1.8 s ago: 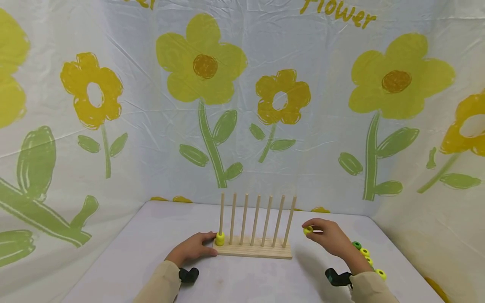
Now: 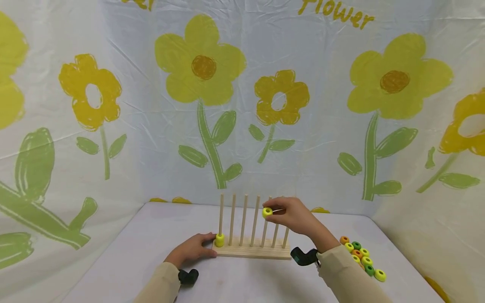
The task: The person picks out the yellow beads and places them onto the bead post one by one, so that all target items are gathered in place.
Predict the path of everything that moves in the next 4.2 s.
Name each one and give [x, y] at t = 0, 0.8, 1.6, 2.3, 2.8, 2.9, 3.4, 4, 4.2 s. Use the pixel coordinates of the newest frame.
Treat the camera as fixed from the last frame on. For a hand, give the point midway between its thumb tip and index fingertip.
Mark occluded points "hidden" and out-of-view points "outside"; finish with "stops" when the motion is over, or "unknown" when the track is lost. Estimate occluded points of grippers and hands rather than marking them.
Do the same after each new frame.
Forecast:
yellow bead: [268, 212] [246, 201] [232, 191] [225, 189] [223, 190] [222, 190] [222, 192] [220, 232] [220, 232]
right hand: [265, 214] [244, 203] [230, 191] [224, 190] unknown

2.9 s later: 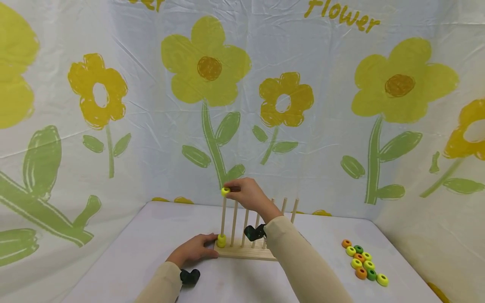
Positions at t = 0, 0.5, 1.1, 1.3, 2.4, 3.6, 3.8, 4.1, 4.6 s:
yellow bead: [225, 191] [225, 193] [222, 233] stops
right hand: [224, 191] [224, 194] [224, 194] [225, 194] [251, 195] [285, 197] [290, 198] [300, 200] [313, 209]

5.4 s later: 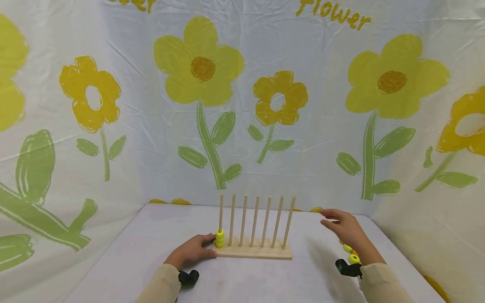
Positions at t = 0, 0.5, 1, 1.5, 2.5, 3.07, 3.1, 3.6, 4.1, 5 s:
yellow bead: [347, 247] [347, 247] [347, 247] [347, 247] [348, 246] [345, 246] [345, 246] [343, 246] [338, 242] [325, 231]
right hand: [322, 218] [329, 229] [336, 236] [341, 243] [349, 250] [348, 251] [348, 251] [347, 248] [339, 245] [325, 234]

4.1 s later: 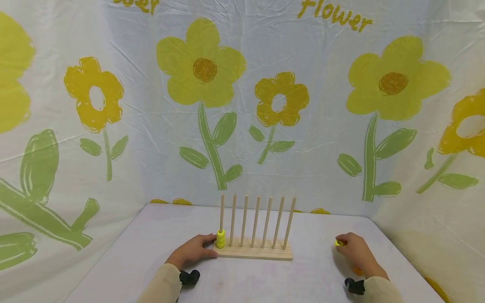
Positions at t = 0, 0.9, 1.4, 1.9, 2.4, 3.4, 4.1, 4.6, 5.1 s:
yellow bead: [339, 243] [325, 232] [322, 225] [318, 218] [311, 215] [290, 208] [272, 201] [260, 194] [248, 188]
right hand: [339, 246] [326, 234] [321, 228] [315, 219] [310, 218] [289, 211] [271, 203] [258, 196] [247, 189]

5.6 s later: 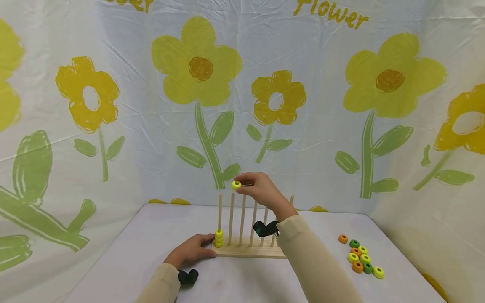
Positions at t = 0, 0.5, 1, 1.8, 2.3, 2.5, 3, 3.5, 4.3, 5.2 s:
yellow bead: [236, 184] [228, 186] [224, 188] [221, 191] [220, 196] [219, 228] stops
right hand: [235, 186] [227, 186] [222, 189] [220, 191] [220, 193] [220, 193] [223, 192] [237, 192] [266, 191] [308, 202]

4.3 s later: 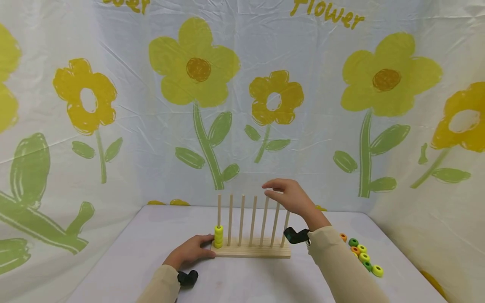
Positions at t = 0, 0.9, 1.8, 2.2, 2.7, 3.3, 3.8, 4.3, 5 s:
yellow bead: [351, 256] [351, 256] [351, 256] [351, 256] [351, 256] [348, 255] [346, 255] [345, 249] [330, 239]
right hand: [265, 191] [307, 201] [330, 227] [337, 236] [345, 247] [349, 255] [350, 257] [346, 253] [330, 242]

